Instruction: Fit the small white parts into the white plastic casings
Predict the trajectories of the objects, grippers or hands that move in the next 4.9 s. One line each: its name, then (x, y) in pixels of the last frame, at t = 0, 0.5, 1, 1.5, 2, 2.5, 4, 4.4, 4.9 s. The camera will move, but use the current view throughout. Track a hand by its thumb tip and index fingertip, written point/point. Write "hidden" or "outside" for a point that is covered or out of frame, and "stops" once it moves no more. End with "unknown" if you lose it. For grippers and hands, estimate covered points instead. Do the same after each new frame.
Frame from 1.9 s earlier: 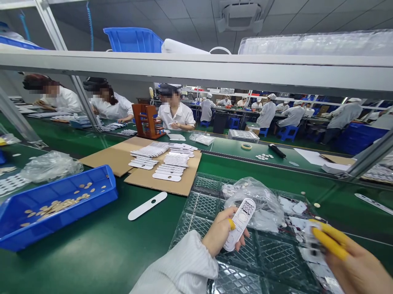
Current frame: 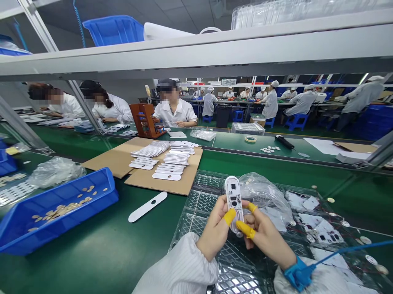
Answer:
white plastic casing: (235, 205) (304, 196) (376, 186) stops
white circuit board: (234, 198) (272, 192) (298, 188) (298, 188) (298, 188) (298, 188) (298, 188) (298, 188) hidden
white plastic casing: (148, 207) (148, 207) (148, 207) (148, 207) (168, 200) (239, 220) (243, 218) stops
small white button: hidden hidden hidden hidden hidden (254, 215) (245, 218) hidden hidden
left hand: (236, 208)/(240, 198) (234, 208)/(237, 203) (235, 209)/(238, 207) (156, 202)/(159, 194) (162, 213)/(166, 212) (244, 211)/(238, 213) (240, 219)/(245, 217) (249, 236)/(247, 220) (251, 222)/(247, 217)

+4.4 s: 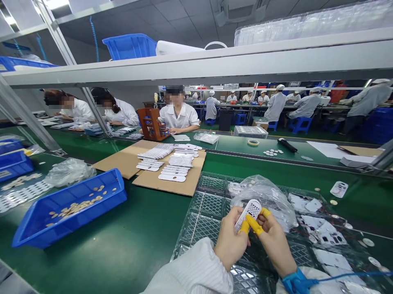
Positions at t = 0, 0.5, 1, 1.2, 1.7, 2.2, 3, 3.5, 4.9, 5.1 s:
white plastic casing: (247, 218) (263, 219) (270, 227) (275, 228) (290, 233) (297, 235) (267, 235) (263, 234) (305, 187) (305, 194)
white circuit board: hidden hidden (352, 275) (359, 276) outside outside (271, 224) (268, 226) (307, 180) (305, 189)
left hand: (253, 234)/(251, 219) (254, 221)/(251, 216) (258, 219)/(251, 214) (259, 219)/(250, 212) (264, 219)/(253, 209) (267, 224)/(261, 217) (274, 243)/(269, 232) (271, 235)/(270, 233) (259, 227)/(260, 221) (256, 227)/(258, 225)
right hand: (249, 221)/(254, 211) (288, 235)/(283, 224) (374, 289)/(370, 282) (379, 285)/(379, 281) outside unknown

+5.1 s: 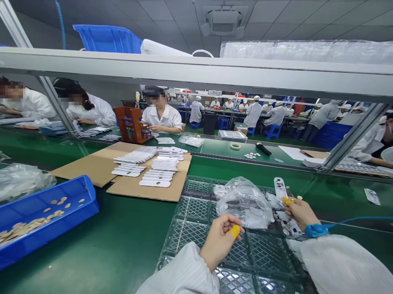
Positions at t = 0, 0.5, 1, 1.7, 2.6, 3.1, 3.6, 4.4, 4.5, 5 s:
white plastic casing: (281, 193) (318, 188) stops
bunch of white casings: (157, 179) (157, 179) (157, 179) (157, 179) (160, 169) (162, 169) (164, 187) outside outside outside
left hand: (240, 229)/(243, 226) (236, 234)/(241, 232) (219, 222)/(224, 223) (159, 181)/(164, 172) (160, 177)/(167, 165) (168, 167)/(166, 163) (171, 188)/(172, 186) outside outside outside
right hand: (284, 200)/(286, 200) (277, 210)/(272, 203) (282, 217)/(276, 207) (282, 221)/(279, 213) (282, 221)/(280, 214) (281, 219)/(277, 213) (278, 214)/(274, 209) outside outside outside

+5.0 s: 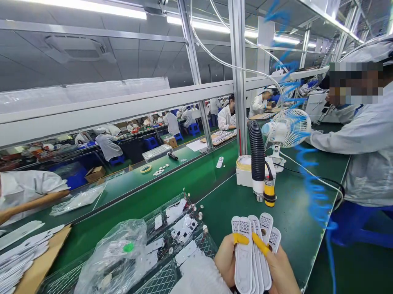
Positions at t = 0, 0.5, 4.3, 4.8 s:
bunch of white casings: (253, 252) (266, 246) outside outside
left hand: (250, 238)/(265, 232) (267, 238)/(258, 215) outside unknown
right hand: (255, 239)/(261, 226) (270, 243)/(270, 229) unknown

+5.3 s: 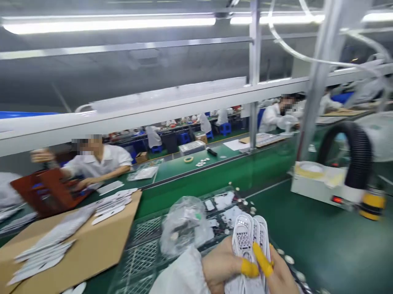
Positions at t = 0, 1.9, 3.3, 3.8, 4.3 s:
bunch of white casings: (249, 254) (253, 277) outside outside outside
white plastic casing: hidden (270, 261) hidden (176, 278) (143, 271)
left hand: (261, 279)/(268, 249) outside/(260, 256) outside (174, 272)/(182, 267) (143, 256)/(150, 257)
right hand: (267, 249)/(262, 239) (256, 267)/(255, 255) unknown

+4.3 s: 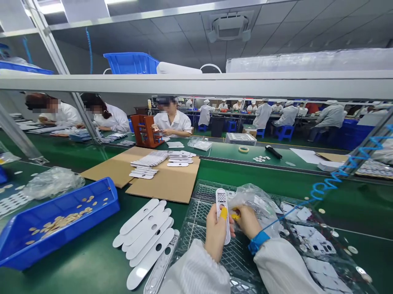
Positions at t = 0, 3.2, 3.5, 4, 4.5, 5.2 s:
white plastic casing: (223, 216) (272, 255) (277, 259) (276, 258) (279, 258) (296, 205)
white circuit board: hidden hidden (283, 247) (280, 249) (283, 251) (295, 201)
left hand: (226, 206)/(228, 210) (278, 263)/(279, 246) (284, 272)/(289, 254) (284, 261)/(291, 255) (287, 265)/(296, 257) (283, 258)/(278, 246)

